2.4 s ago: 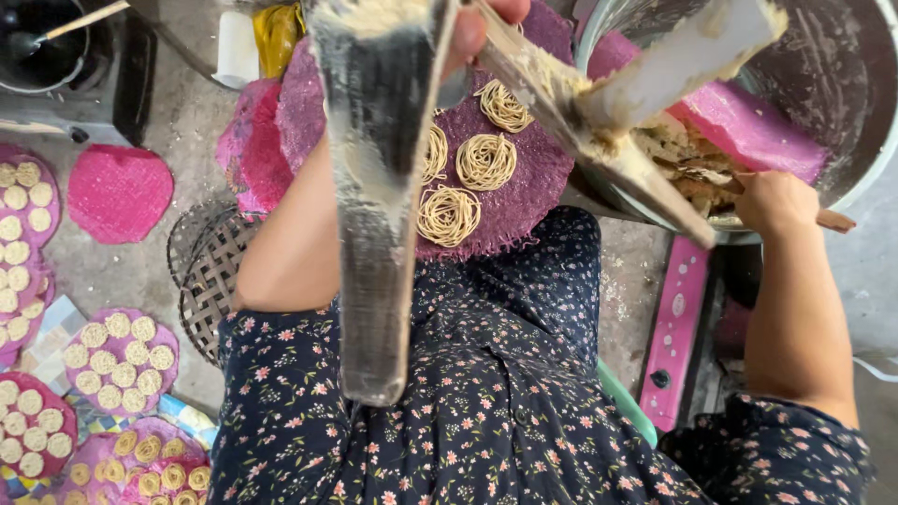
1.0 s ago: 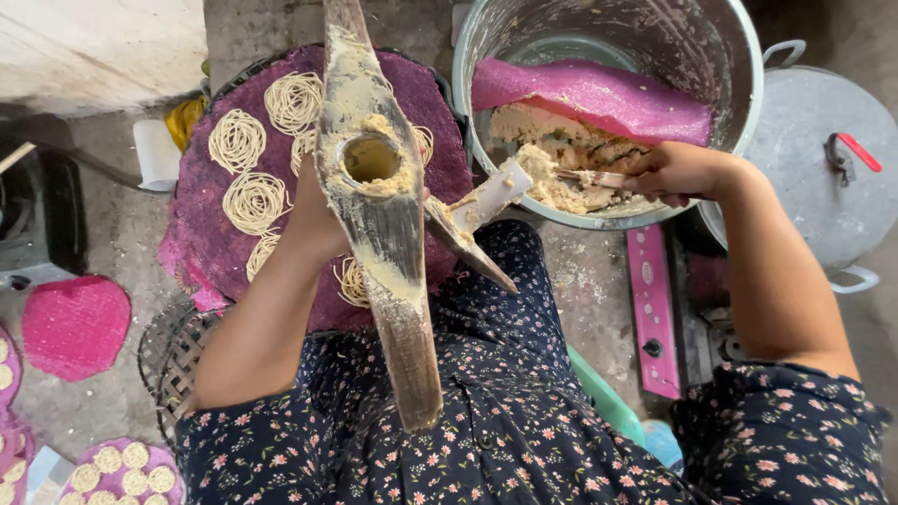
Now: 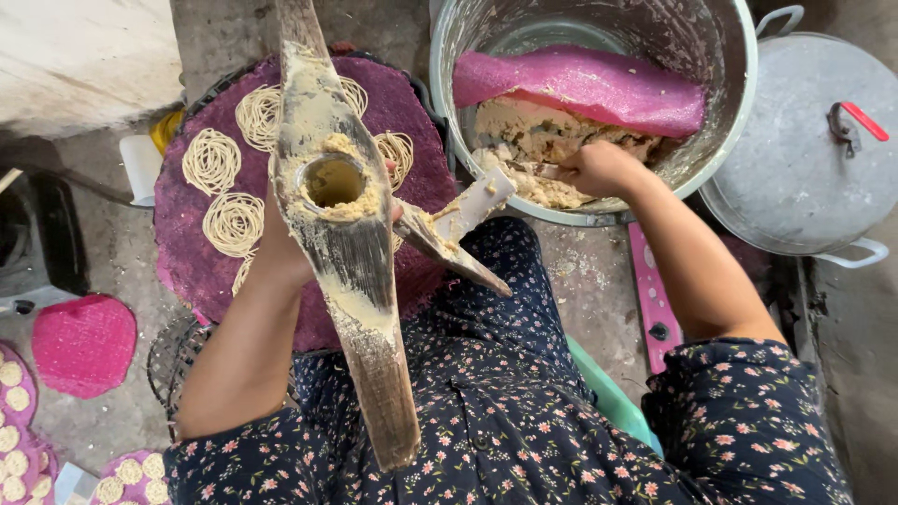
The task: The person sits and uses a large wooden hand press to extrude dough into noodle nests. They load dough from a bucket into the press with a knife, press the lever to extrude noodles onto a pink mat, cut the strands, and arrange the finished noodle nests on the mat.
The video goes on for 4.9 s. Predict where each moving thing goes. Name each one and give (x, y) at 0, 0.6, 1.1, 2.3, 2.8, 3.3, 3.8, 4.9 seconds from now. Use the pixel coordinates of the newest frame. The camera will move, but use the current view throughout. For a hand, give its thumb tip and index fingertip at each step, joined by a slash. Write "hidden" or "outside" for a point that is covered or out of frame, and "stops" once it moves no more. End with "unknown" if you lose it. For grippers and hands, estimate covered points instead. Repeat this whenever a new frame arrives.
wooden press body with dough chamber: (335, 196) (339, 196) (349, 188) (513, 139) (522, 129) (528, 121) (490, 125) (482, 99)
wooden press handle with white plunger: (442, 236) (445, 235) (447, 226) (490, 202) (500, 207) (498, 195) (490, 217) (507, 217)
long wooden-handled knife: (561, 171) (571, 191) (581, 150) (713, 86) (676, 66) (709, 52) (706, 83) (696, 62)
scooped lump of dough: hidden hidden (525, 161) (575, 93) (531, 104) (546, 96) (504, 82) (496, 59)
left hand: (381, 208)/(367, 154) (399, 216)/(379, 155) (396, 207)/(385, 150) (503, 136)/(487, 118) (491, 123)/(491, 108) (497, 119)/(498, 103) (489, 128)/(475, 105) (480, 100)/(477, 85)
right hand: (556, 176)/(568, 177) (572, 195)/(560, 196) (592, 167)/(598, 173) (751, 108)/(725, 56) (636, 87)/(609, 46) (653, 66)/(650, 42) (767, 77)/(765, 45) (714, 78)/(723, 39)

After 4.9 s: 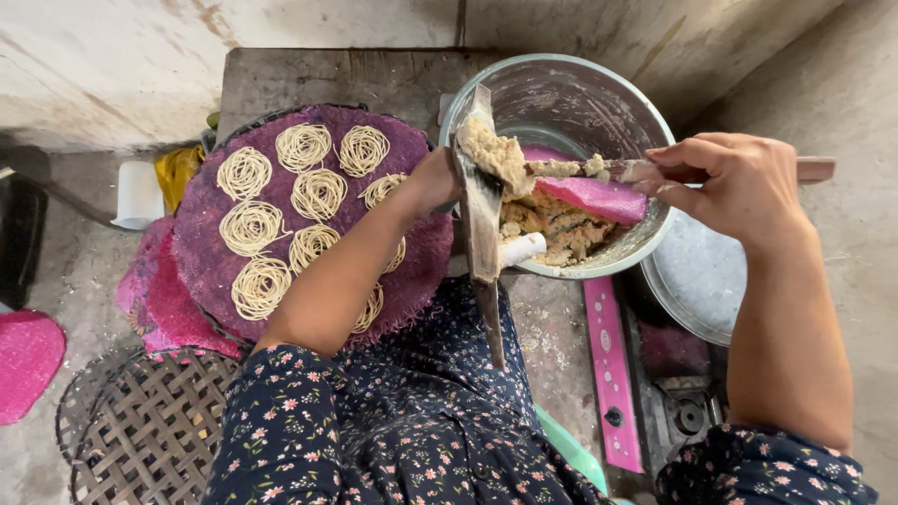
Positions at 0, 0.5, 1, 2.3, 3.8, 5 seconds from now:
wooden press body with dough chamber: (478, 180) (512, 205) (517, 173) (525, 191) (514, 176) (353, 198)
wooden press handle with white plunger: (488, 281) (484, 270) (499, 250) (490, 253) (498, 242) (446, 176)
long wooden-handled knife: (645, 171) (628, 157) (682, 142) (622, 165) (579, 220) hidden
scooped lump of dough: (494, 151) (531, 180) (525, 139) (533, 165) (517, 162) hidden
left hand: (477, 179)/(476, 169) (483, 198)/(482, 191) (492, 172)/(492, 161) (496, 189)/(490, 183) (502, 180)/(492, 167) (379, 272)/(381, 239)
right hand: (658, 184)/(664, 158) (599, 173)/(597, 143) (683, 152)/(704, 130) (609, 185)/(614, 163) (579, 229)/(588, 218) (447, 295)/(483, 199)

